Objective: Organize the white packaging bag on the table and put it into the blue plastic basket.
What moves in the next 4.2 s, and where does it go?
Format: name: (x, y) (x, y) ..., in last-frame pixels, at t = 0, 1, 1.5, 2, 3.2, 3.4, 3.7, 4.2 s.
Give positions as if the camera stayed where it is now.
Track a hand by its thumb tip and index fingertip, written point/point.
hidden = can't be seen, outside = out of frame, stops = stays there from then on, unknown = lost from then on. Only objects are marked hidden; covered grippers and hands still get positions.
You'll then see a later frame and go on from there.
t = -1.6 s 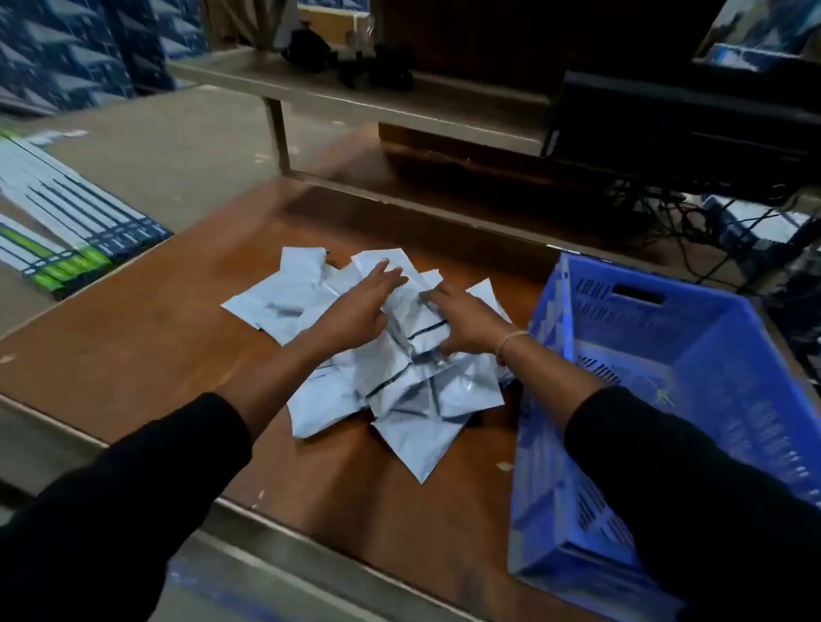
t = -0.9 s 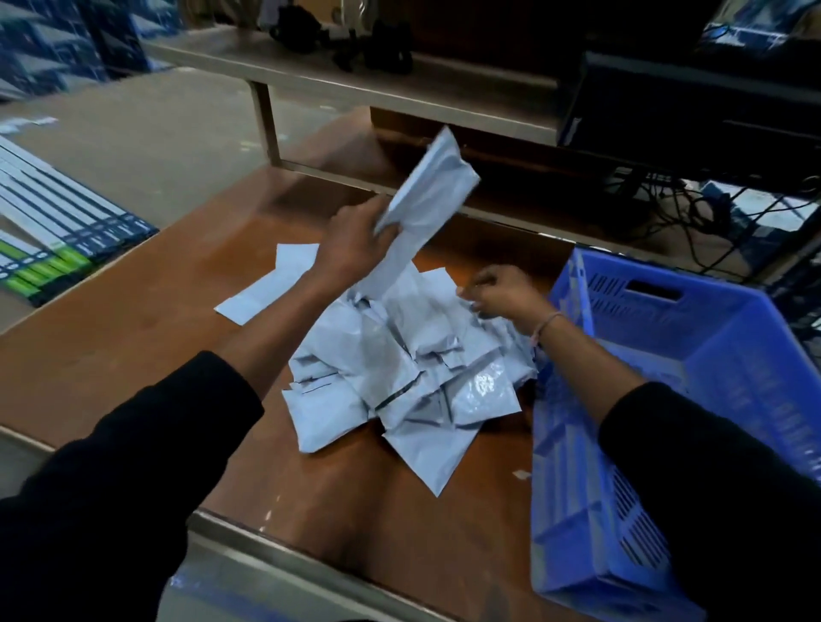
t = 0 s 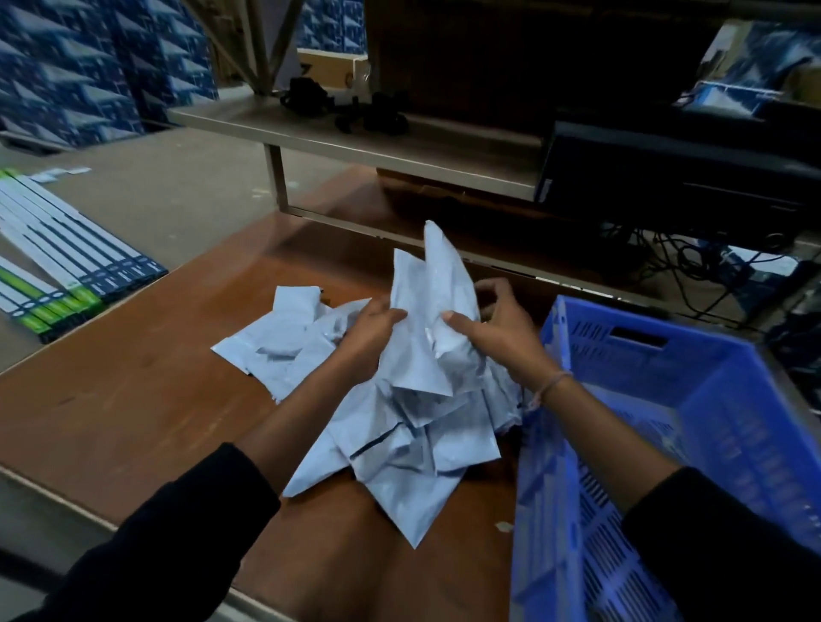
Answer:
bunch of white packaging bags: (431, 314) (582, 301) (685, 372) (623, 402) (624, 411) stops
white packaging bag: hidden hidden hidden hidden hidden (438, 360) (420, 354) (432, 345)
left hand: (409, 306)/(404, 302) (524, 318)/(570, 278) (631, 353)/(652, 336) (591, 379)/(593, 366) (474, 339)/(476, 331) (416, 342)/(424, 335) (406, 350)/(402, 339) (419, 327)/(411, 317)
right hand: (446, 313)/(472, 294) (608, 323)/(610, 272) (722, 403)/(727, 375) (660, 428)/(657, 398) (538, 339)/(539, 333) (465, 359)/(475, 365) (426, 376)/(450, 371) (449, 359)/(454, 348)

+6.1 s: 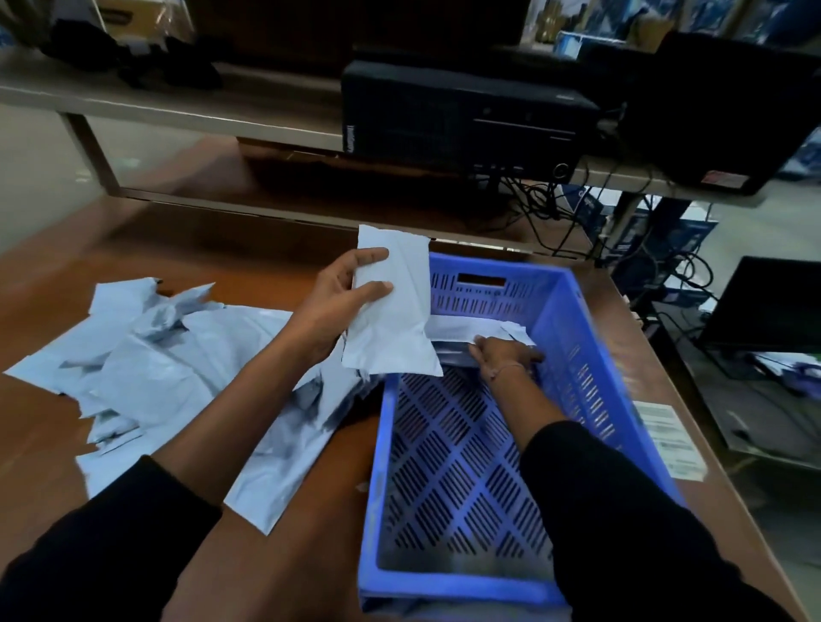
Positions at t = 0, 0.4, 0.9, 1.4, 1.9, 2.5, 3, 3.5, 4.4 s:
white packaging bag: (391, 303) (445, 305) (470, 314) (473, 330) stops
white packaging bag: (472, 332) (491, 339) (457, 341) hidden hidden hidden hidden hidden hidden
bunch of white packaging bags: hidden hidden hidden hidden hidden (323, 349) (318, 334) (265, 327) (298, 312)
left hand: (388, 285)/(387, 256) (451, 290)/(432, 260) (493, 296)/(480, 302) (451, 341)/(458, 327) (459, 334)/(471, 314) (284, 344)/(291, 336) (279, 333)/(274, 330) (261, 311)/(249, 299) (253, 278)/(283, 277)
right hand: (501, 333)/(499, 345) (523, 325)/(549, 309) (520, 346)/(514, 314) (508, 359)/(496, 340) (507, 340)/(498, 321) (341, 327)/(346, 330) (339, 314)/(345, 316) (332, 324)/(332, 319) (333, 293)/(343, 290)

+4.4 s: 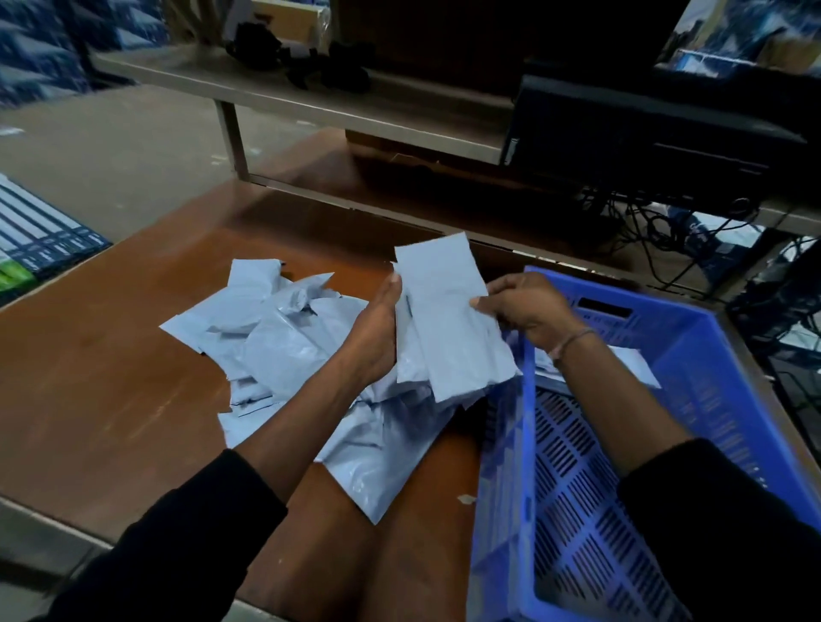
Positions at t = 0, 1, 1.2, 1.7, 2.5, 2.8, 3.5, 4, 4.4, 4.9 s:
bunch of white packaging bags: (449, 317) (625, 302) (660, 333) (617, 354) (605, 352) (597, 351) stops
white bag with black stripe: hidden hidden hidden hidden hidden hidden (438, 345) (406, 289) (384, 298) (407, 283)
white bag with black stripe: hidden hidden hidden hidden hidden hidden hidden (459, 362) (446, 353) (466, 273)
left hand: (402, 277)/(423, 279) (570, 277)/(582, 259) (595, 304)/(607, 301) (553, 339)/(564, 331) (574, 334)/(585, 304) (495, 317)/(494, 301) (400, 321)/(400, 311) (416, 298)/(406, 284) (388, 291)/(374, 280) (393, 284)/(396, 281)
right hand: (474, 303)/(483, 300) (686, 303)/(689, 292) (722, 349)/(729, 350) (638, 376)/(642, 363) (646, 392)/(624, 344) (579, 324)/(565, 300) (437, 328)/(449, 333) (451, 297)/(450, 298) (441, 347)/(458, 337) (479, 269)/(479, 268)

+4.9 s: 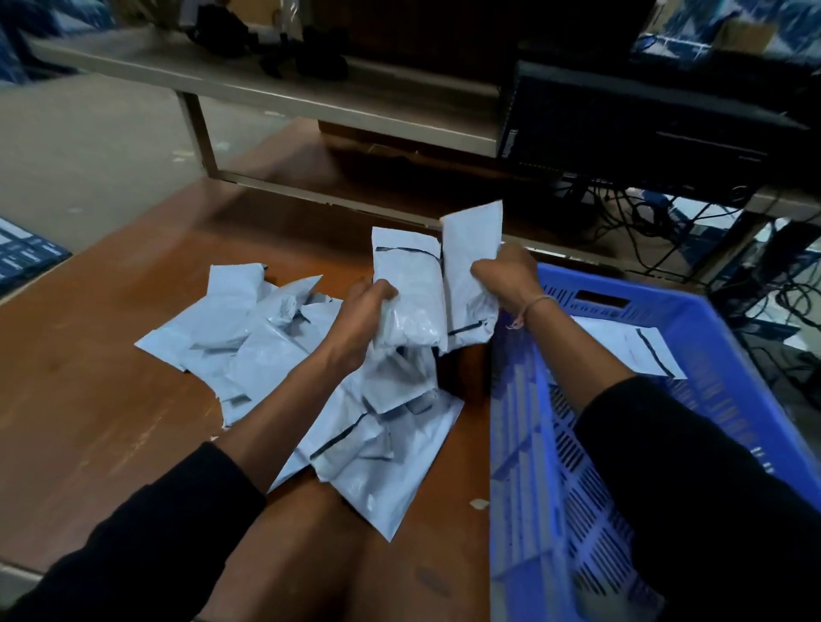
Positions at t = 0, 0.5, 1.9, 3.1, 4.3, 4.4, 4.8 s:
white bag with black stripe: (409, 287) (511, 278) (605, 322) stops
white bag with black stripe: (470, 273) (628, 316) (582, 340) hidden hidden hidden hidden
white packaging bag: hidden hidden hidden hidden (385, 318) (380, 322) (354, 330)
left hand: (392, 289)/(394, 284) (497, 281)/(494, 273) (608, 298)/(600, 286) (488, 298)/(486, 282) (355, 285)/(344, 300) (352, 288)/(321, 283) (333, 294)/(331, 277)
right hand: (480, 267)/(479, 266) (647, 315)/(688, 314) (632, 351)/(633, 321) (539, 306)/(525, 288) (392, 299)/(385, 288) (391, 302)/(385, 291) (401, 364)/(422, 357)

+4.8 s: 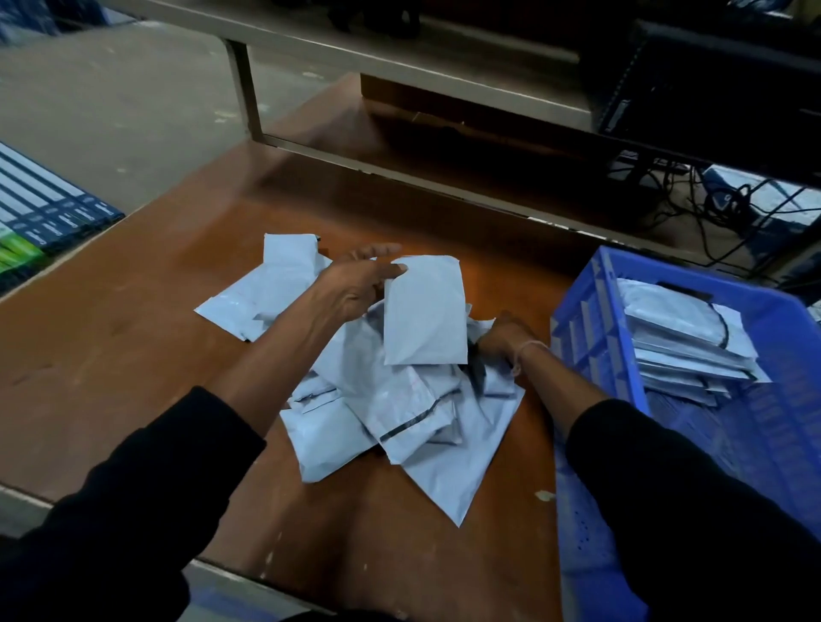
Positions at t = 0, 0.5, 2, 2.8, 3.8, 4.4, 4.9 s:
white packaging bag: (425, 310) (441, 297) (770, 380) (664, 412) (695, 419) (677, 426) (677, 426)
white packaging bag: (490, 359) (546, 281) outside (676, 438) (677, 446) stops
bunch of white packaging bags: (395, 398) (395, 398) hidden hidden hidden hidden (378, 380)
left hand: (406, 271)/(402, 253) (436, 273)/(441, 247) (799, 395)/outside (659, 408)/(648, 373) (712, 430)/(710, 394) (482, 362)/(488, 351) (339, 361)/(330, 357)
right hand: (465, 348)/(484, 342) (530, 272)/(546, 279) outside (700, 426)/(721, 432) (733, 412)/(703, 389) (544, 336)/(539, 324) (367, 361)/(386, 349)

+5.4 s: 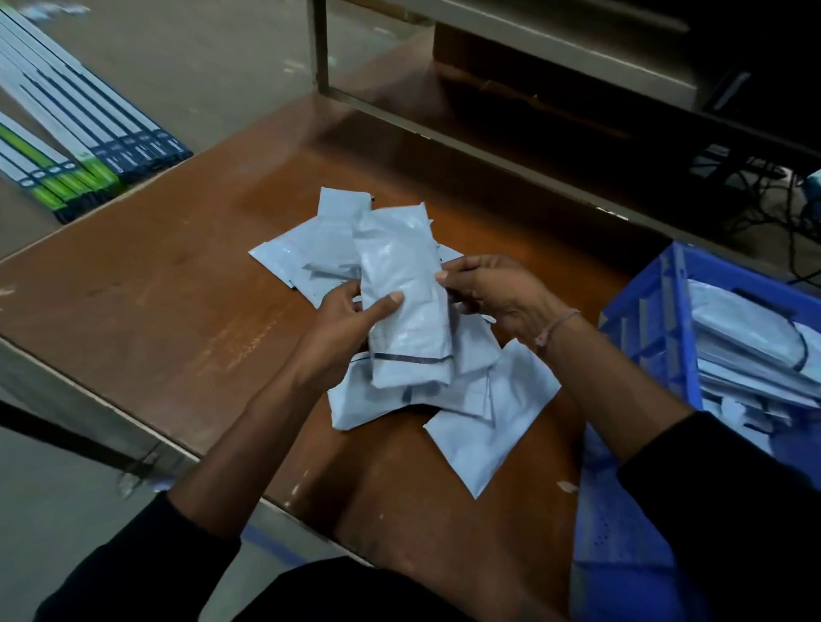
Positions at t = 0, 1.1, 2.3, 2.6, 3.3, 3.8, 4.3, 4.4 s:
bunch of white packaging bags: (403, 292) (517, 306) outside (760, 421) (747, 421) (742, 412) stops
left hand: (401, 292)/(394, 284) (461, 271)/(490, 284) outside/(788, 331) (736, 389)/(727, 355) (715, 436)/(710, 395) (730, 394)/(738, 362) (733, 381)/(747, 337) (734, 383)/(750, 338)
right hand: (439, 281)/(439, 278) (557, 299)/(544, 285) outside (799, 436)/(819, 447) (788, 452)/(782, 426) (781, 416)/(779, 376) (782, 402)/(796, 354) (783, 402)/(796, 354)

